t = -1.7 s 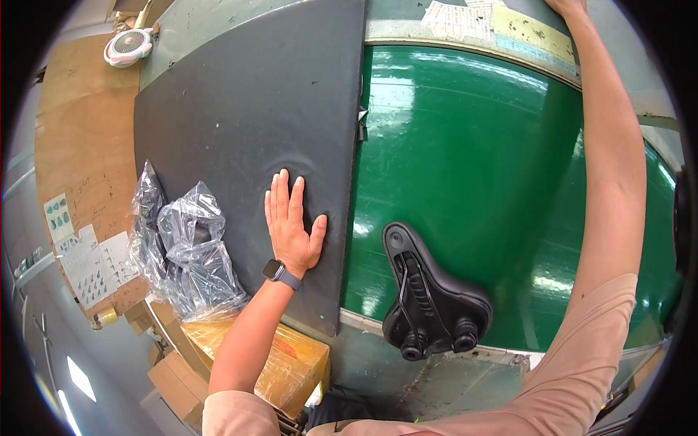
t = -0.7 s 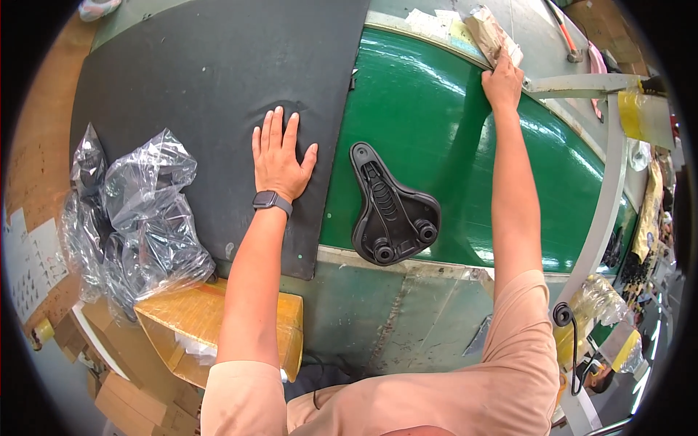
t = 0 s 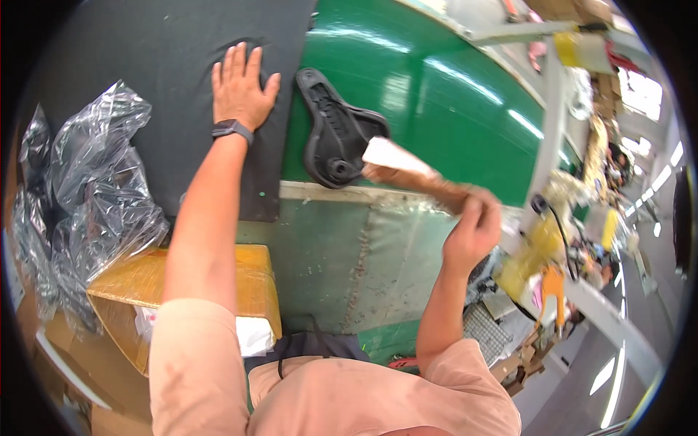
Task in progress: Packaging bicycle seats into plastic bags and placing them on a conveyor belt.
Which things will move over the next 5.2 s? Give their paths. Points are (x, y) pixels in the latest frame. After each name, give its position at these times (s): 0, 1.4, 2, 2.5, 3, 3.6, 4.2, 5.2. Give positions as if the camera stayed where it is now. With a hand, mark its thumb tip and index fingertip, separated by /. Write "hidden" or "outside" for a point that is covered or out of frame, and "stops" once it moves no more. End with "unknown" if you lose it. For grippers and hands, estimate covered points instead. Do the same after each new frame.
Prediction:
brown foil snack pouch: (412, 177) outside outside outside outside (564, 415) (580, 356) (576, 271)
left hand: (276, 74)/(258, 47) outside/(382, 433) outside outside (483, 416)/(481, 410) (521, 372)/(523, 371) (544, 332)/(543, 330) (488, 333)/(483, 326)
right hand: (471, 196)/(468, 189) outside outside outside (470, 425)/(481, 413) (524, 379)/(524, 376) (548, 329)/(547, 327) (559, 258)/(556, 253)

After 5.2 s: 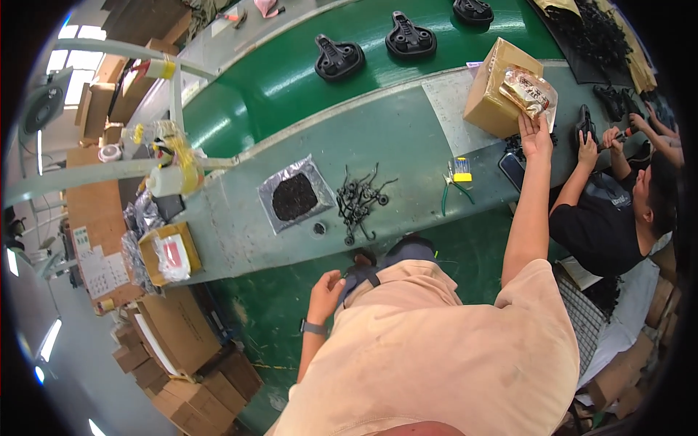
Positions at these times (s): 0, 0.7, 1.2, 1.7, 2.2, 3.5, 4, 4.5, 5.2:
brown foil snack pouch: (529, 93) (372, 251) stops
black bicycle seat: (182, 174) (182, 174) (182, 174) (182, 174) (185, 172) (221, 267) (227, 262) (226, 255) (139, 259)
clear plastic bag with red print: hidden hidden hidden hidden (171, 252) (176, 250) (176, 247) (179, 244) (152, 271)
left hand: (343, 281)/(339, 272) (303, 319)/(296, 308) (290, 336)/(285, 328) (245, 328)/(244, 322) (218, 318)/(219, 315) (197, 248)/(196, 244) (185, 242)/(189, 241) (173, 249)/(173, 247) (150, 266)/(152, 263)
right hand: (544, 115)/(536, 111) (351, 236)/(351, 231) (273, 272)/(275, 261) (204, 234)/(207, 226) (175, 167)/(180, 168) (216, 277)/(219, 279) (216, 265)/(222, 266) (217, 269)/(228, 264) (143, 279)/(146, 267)

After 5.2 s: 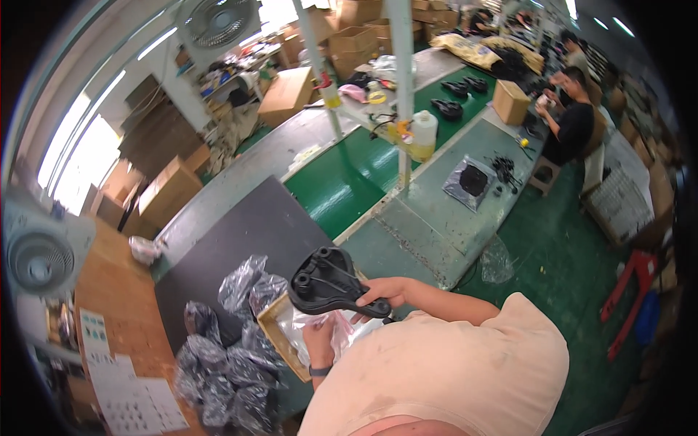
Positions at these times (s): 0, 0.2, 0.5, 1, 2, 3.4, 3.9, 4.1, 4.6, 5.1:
black bicycle seat: (329, 283) (315, 303) (346, 284) (347, 286) (227, 324) hidden hidden hidden hidden hidden
clear plastic bag with red print: (333, 327) (329, 341) (323, 330) (300, 285) (223, 324) hidden hidden hidden hidden hidden
black bicycle seat: (434, 122) (434, 122) (434, 122) (434, 122) (434, 122) (434, 122) (434, 122) (414, 126) (437, 170) (400, 237)
black bicycle seat: (448, 109) (448, 109) (448, 109) (448, 109) (448, 109) (448, 109) (448, 109) (441, 126) (452, 163) (415, 217)
left hand: (329, 317)/(328, 316) (336, 318)/(334, 315) (303, 344)/(306, 337) (325, 294)/(325, 291) (268, 311)/(268, 308) (428, 296)/(416, 295) (418, 310)/(413, 319) (418, 317)/(414, 326) (415, 303)/(411, 307) (413, 316)/(408, 316)
right hand: (360, 304)/(345, 297) (345, 321)/(333, 315) (369, 302)/(361, 302) (378, 304)/(364, 263) (416, 287)/(413, 274) (435, 155)/(437, 145) (421, 125)/(423, 106) (424, 124)/(429, 109) (447, 167)/(440, 155) (411, 232)/(398, 216)

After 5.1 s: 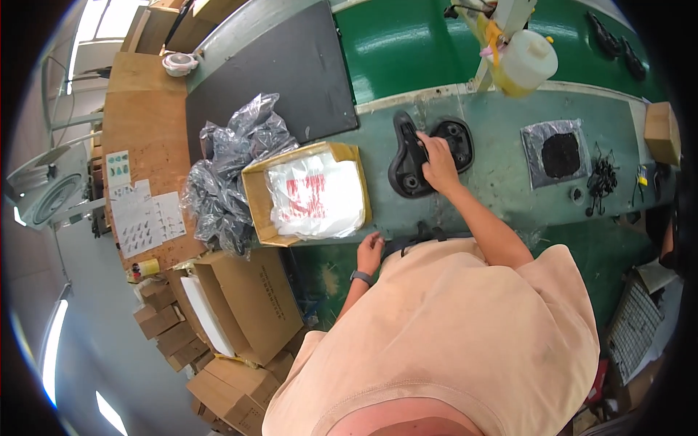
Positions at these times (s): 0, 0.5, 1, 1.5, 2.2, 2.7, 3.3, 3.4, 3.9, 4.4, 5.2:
black bicycle seat: (409, 161) (401, 210) (408, 209) (408, 220) (284, 194) (271, 198) (310, 189) (295, 185) (247, 149) (211, 167) hidden
black bicycle seat: (450, 145) (430, 150) (430, 150) (430, 150) (430, 150) (430, 150) (430, 150) (430, 150) (430, 150) (430, 150) (425, 192)
clear plastic bag with red print: (314, 196) (308, 200) (314, 196) (312, 198) (262, 220) (257, 241) (265, 182) (257, 184) (241, 148) (210, 165) hidden
left hand: (381, 238)/(380, 232) (346, 193)/(346, 193) (357, 189)/(355, 187) (347, 192)/(349, 192) (303, 213)/(308, 210) (243, 230)/(247, 225) (273, 238)/(272, 235) (267, 233)/(267, 232) (240, 189)/(253, 177) (228, 175)/(232, 173) (328, 210)/(331, 211)
right hand: (430, 162)/(424, 135) (415, 224)/(435, 205) (396, 229)/(437, 214) (412, 234)/(422, 230) (295, 230)/(297, 213) (296, 235)/(297, 217) (319, 230)/(328, 202) (307, 226)/(311, 207) (264, 198)/(257, 170) (369, 168)/(367, 151) (421, 186)/(438, 170)

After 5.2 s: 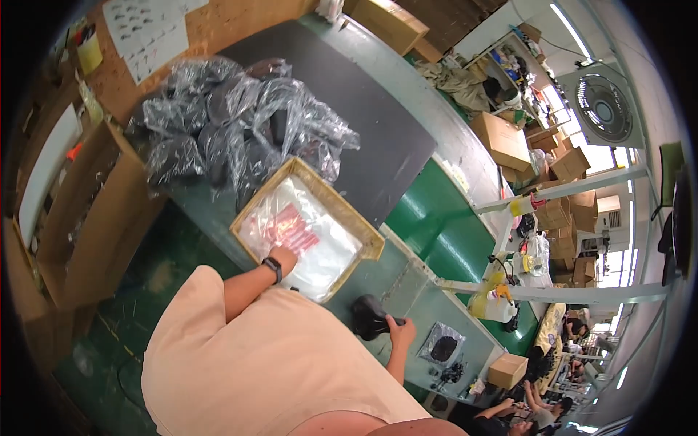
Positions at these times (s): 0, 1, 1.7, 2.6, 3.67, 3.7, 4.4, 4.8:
black bicycle seat: (372, 317) (361, 335) hidden (360, 332) (388, 283) (390, 283) (366, 265) (244, 105)
clear plastic bag with red print: (299, 234) (299, 234) (308, 245) (310, 244) (309, 274) (310, 274) (358, 275) (244, 105)
left hand: (292, 260)/(289, 261) (310, 278)/(311, 250) (327, 251)/(327, 254) (344, 277)/(339, 277) (261, 233)/(270, 235) (264, 234)/(272, 238) (333, 288)/(332, 284) (257, 133)/(260, 137)
right hand: (387, 317)/(404, 316) (347, 349)/(370, 348) unknown

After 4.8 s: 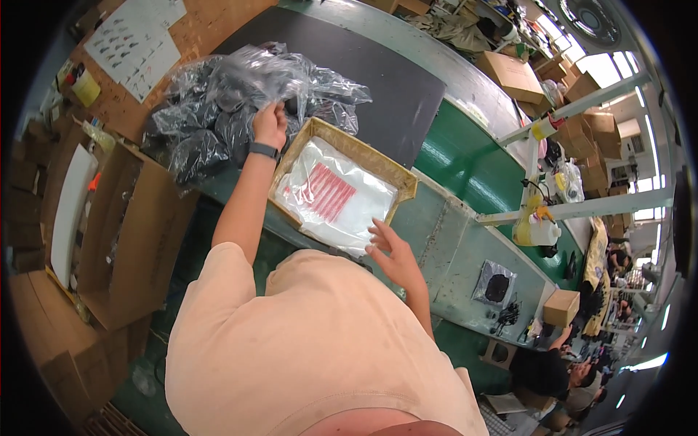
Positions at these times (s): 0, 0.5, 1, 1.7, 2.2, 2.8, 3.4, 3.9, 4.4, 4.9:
black bicycle seat: hidden (557, 240) (557, 240) (557, 240) (557, 240) (557, 240) (557, 240) (541, 231) (492, 295) (483, 278)
black bicycle seat: hidden (573, 274) (573, 274) (573, 274) (573, 274) (573, 274) (573, 274) (566, 235) (520, 267) (494, 245)
left hand: (280, 97)/(283, 100) (384, 249)/(387, 249) (411, 268)/(413, 265) (440, 324)/(446, 317) (595, 242)/(607, 216) (615, 202)/(610, 190) (621, 209)/(616, 189) (620, 210)/(615, 191) (618, 210)/(615, 198) (616, 205)/(613, 189)
right hand: (371, 252)/(378, 222) (387, 296)/(402, 282) (404, 323)/(414, 316) (437, 361)/(445, 356) (464, 339)/(473, 330) (521, 288)/(525, 280) (545, 212)/(551, 219) (528, 229)/(534, 217) (484, 280)/(483, 261) (487, 303)/(492, 293)

